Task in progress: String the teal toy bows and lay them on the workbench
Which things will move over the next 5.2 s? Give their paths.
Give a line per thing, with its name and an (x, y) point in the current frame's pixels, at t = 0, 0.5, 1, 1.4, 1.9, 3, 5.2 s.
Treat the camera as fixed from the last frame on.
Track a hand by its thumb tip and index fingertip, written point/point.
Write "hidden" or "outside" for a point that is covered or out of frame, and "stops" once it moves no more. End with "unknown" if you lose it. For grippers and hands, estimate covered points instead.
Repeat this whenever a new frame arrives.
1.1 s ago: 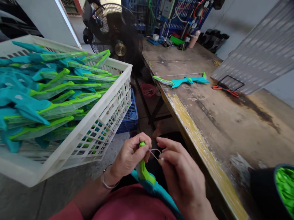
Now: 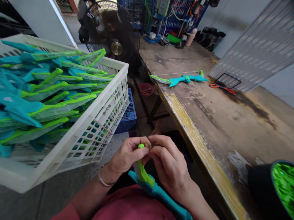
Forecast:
teal and green toy bow: (182, 213) (182, 212) (179, 212) (177, 214) (178, 216) (157, 194) (195, 86)
white bowstring: (150, 151) (155, 158) (152, 158) (152, 155) (154, 154) (155, 153) (196, 74)
left hand: (149, 149)/(148, 153) (152, 149)/(149, 153) (150, 149)/(148, 154) (149, 148)/(147, 154) (149, 148)/(149, 155) (158, 141)/(152, 149) outside
right hand: (154, 153)/(149, 158) (155, 149)/(153, 157) (154, 152)/(149, 153) (156, 153)/(153, 156) (150, 153)/(149, 151) (173, 172)/(170, 181) unknown

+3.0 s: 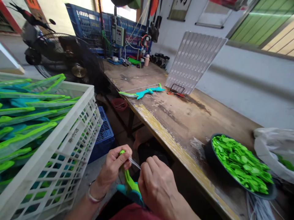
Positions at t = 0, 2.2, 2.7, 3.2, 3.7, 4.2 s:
teal and green toy bow: (139, 202) (154, 97) stops
teal and green toy bow: hidden outside (45, 135) (140, 120) (155, 137) (155, 150)
white bowstring: (135, 164) (150, 89) hidden hidden hidden hidden
small green plastic cap: hidden hidden hidden hidden (224, 139) (160, 151)
left hand: (128, 150)/(125, 159) outside unknown

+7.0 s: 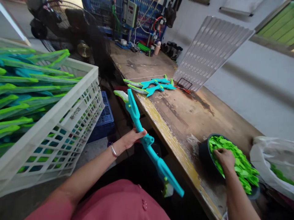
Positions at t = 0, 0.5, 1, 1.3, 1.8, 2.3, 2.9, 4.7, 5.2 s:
teal and green toy bow: (147, 140) (144, 141) (150, 144) (150, 146) (150, 148) (150, 150) (148, 152) (146, 146) (145, 146)
small green plastic cap: hidden (225, 150) (176, 144) (152, 148) (152, 149) (152, 150) (150, 154) (146, 147) (143, 147)
left hand: (148, 131)/(146, 134) (146, 133)/(144, 137) (149, 147)/(150, 141) (150, 150)/(149, 142) (150, 153)/(149, 143) (151, 153)/(150, 146) (150, 156)/(147, 148) (148, 142)/(145, 141) (145, 147)/(143, 138)
right hand: (215, 149)/(215, 152) (221, 148)/(221, 151) (179, 146)/(176, 150) (154, 148)/(153, 154) (154, 149)/(156, 154) (152, 151)/(158, 157) (150, 154)/(152, 149) unknown

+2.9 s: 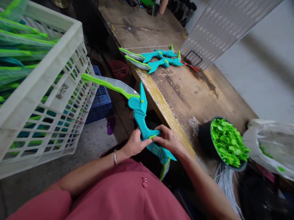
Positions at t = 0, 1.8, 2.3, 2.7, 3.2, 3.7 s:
teal and green toy bow: (151, 136) (149, 130) (147, 130) (148, 131) (144, 141) (149, 158)
white bowstring: hidden hidden hidden hidden (150, 141) (151, 130)
small green plastic cap: (152, 137) (148, 131) (145, 131) (145, 133) hidden hidden
left hand: (152, 139)/(149, 132) (152, 126)/(148, 125) (148, 132)/(145, 122) (148, 129)/(146, 124) (145, 133)/(145, 132) (151, 153)/(148, 153)

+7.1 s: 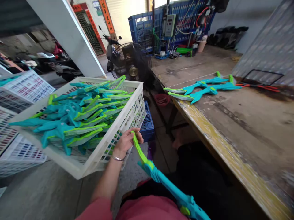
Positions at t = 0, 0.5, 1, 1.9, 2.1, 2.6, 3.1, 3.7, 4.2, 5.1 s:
teal and green toy bow: (187, 204) outside outside (143, 158) (149, 152) outside (198, 214) (191, 212) (191, 214) outside
white bowstring: hidden (177, 166) (143, 162) (138, 165) (144, 160) (177, 163) (170, 149) (169, 161) (169, 164) (168, 166)
left hand: (133, 133)/(138, 131) (149, 145)/(150, 142) (132, 153)/(137, 161) (138, 152)/(144, 157) (146, 144)/(150, 152) (161, 147)/(166, 147) (167, 148)/(168, 151) (166, 147)/(166, 153) (166, 148)/(166, 154) (168, 148)/(164, 156)

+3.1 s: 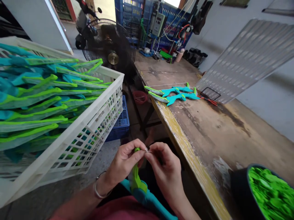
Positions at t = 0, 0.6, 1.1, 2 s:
teal and green toy bow: (169, 215) (163, 216) (163, 218) outside
white bowstring: (148, 152) (146, 164) (146, 167) (144, 170)
left hand: (144, 150)/(145, 153) (144, 149)/(143, 155) (144, 151)/(142, 157) (145, 150)/(140, 158)
right hand: (148, 153)/(148, 155) (147, 154)/(142, 157) stops

